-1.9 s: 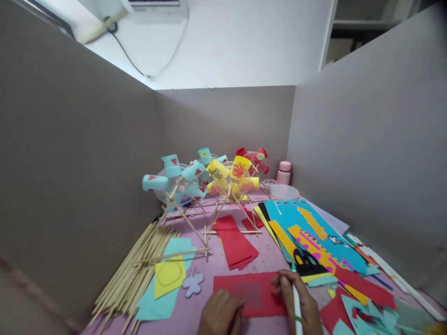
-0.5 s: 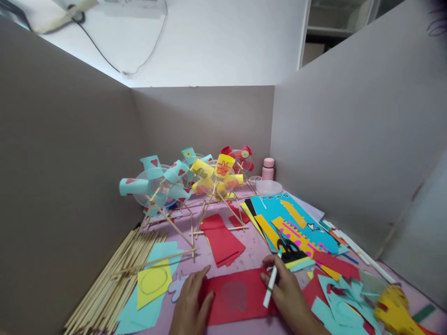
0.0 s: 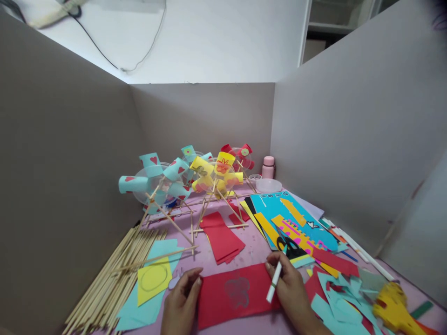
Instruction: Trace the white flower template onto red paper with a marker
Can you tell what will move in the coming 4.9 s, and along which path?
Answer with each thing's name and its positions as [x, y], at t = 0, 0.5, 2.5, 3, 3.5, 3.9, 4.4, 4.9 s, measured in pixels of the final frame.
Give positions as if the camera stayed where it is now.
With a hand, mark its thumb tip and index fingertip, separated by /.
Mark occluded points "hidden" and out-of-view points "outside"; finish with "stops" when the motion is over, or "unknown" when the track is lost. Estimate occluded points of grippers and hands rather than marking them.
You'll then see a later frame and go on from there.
white marker with green tip: [275, 281] [274, 282] [277, 276] [315, 245] [270, 279] [266, 284] [267, 288] [268, 282]
red paper with a traced drawing: [236, 295] [236, 296] [243, 281] [280, 228] [279, 234] stops
right hand: [266, 262]/[267, 266] [266, 264]/[267, 267] [271, 258]/[271, 259] [311, 234]/[312, 234] [263, 269]/[260, 272] [261, 271]/[258, 276] stops

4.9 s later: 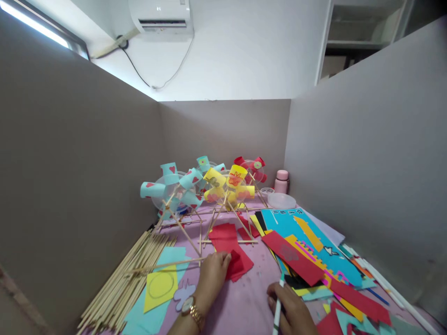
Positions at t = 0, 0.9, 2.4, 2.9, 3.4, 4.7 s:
white marker with green tip: [278, 309] [290, 322] [265, 297] [274, 322] [277, 325] [275, 334]
plain red paper rectangle: [228, 251] [258, 300] [236, 295] [237, 306] [240, 312] [238, 310]
white flower-shaped template: [184, 295] [184, 295] [184, 295] [184, 295] [184, 295] [244, 310]
left hand: [233, 259]/[228, 254] [246, 327]/[248, 296] unknown
right hand: [271, 298]/[268, 303] [265, 307]/[259, 296] [255, 313]/[255, 312] [264, 318]/[258, 296] [267, 319]/[256, 294] [263, 321]/[257, 310]

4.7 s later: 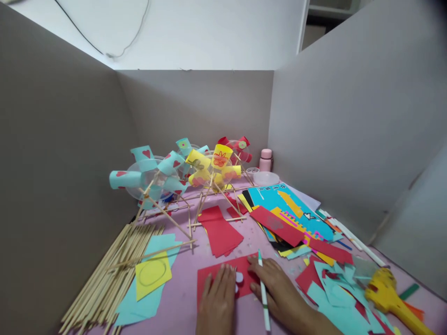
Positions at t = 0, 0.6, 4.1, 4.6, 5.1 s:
left hand: [221, 297]/[235, 272] [237, 291]/[236, 269] unknown
right hand: [253, 285]/[247, 277] [249, 300]/[239, 282] [246, 309]/[238, 288] stops

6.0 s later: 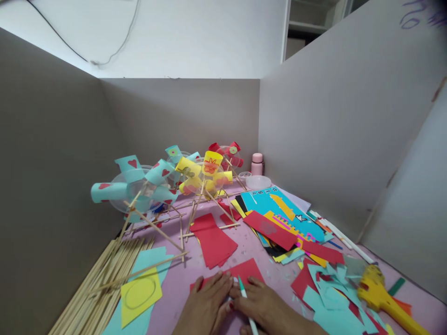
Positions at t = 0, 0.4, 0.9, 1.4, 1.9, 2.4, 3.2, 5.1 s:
white marker with green tip: [248, 308] [249, 308] [246, 302] [260, 311] [256, 312] [267, 294] [293, 329] [248, 310]
left hand: [232, 306]/[240, 280] [226, 300]/[228, 273] [220, 299]/[225, 284] [227, 310]/[230, 297] [227, 311]/[230, 297] [226, 316]/[225, 296] [226, 314]/[228, 296] [222, 310]/[229, 299]
right hand: outside/[230, 311] outside/[229, 311] [234, 317]/[231, 309] [247, 306]/[240, 294] [244, 318]/[235, 302] [255, 279]/[248, 273] [262, 300]/[265, 316] [238, 299]/[229, 300]

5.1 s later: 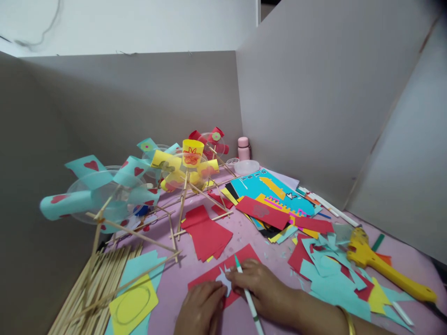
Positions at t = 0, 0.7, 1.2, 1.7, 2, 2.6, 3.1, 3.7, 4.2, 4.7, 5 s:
white marker with green tip: [249, 297] [245, 285] [247, 286] [249, 284] [250, 289] [252, 294] [252, 292] [250, 284] [252, 287] [254, 288] [255, 292]
white flower-shaped template: [226, 280] [225, 280] [226, 279] [228, 278] [228, 278] [229, 280] [229, 280] [225, 284] [225, 286] [226, 288] [227, 289]
right hand: [237, 289]/[228, 293] [235, 290]/[225, 290] [236, 289]/[228, 291] [237, 288]/[231, 290] [237, 284]/[231, 290] [238, 284]/[230, 288] [238, 284]/[232, 288] [240, 288]/[229, 289] [244, 287]/[230, 286] stops

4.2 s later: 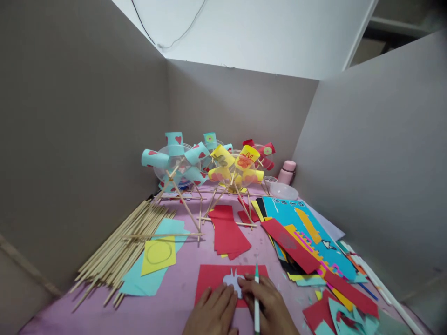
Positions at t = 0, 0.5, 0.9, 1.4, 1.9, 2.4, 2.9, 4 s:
left hand: [238, 321]/[239, 298] [237, 318]/[240, 299] [223, 300]/[233, 289] [228, 315]/[233, 293] [228, 311]/[234, 287] [228, 287]/[231, 295] [235, 295]/[247, 291] [229, 291]/[241, 282]

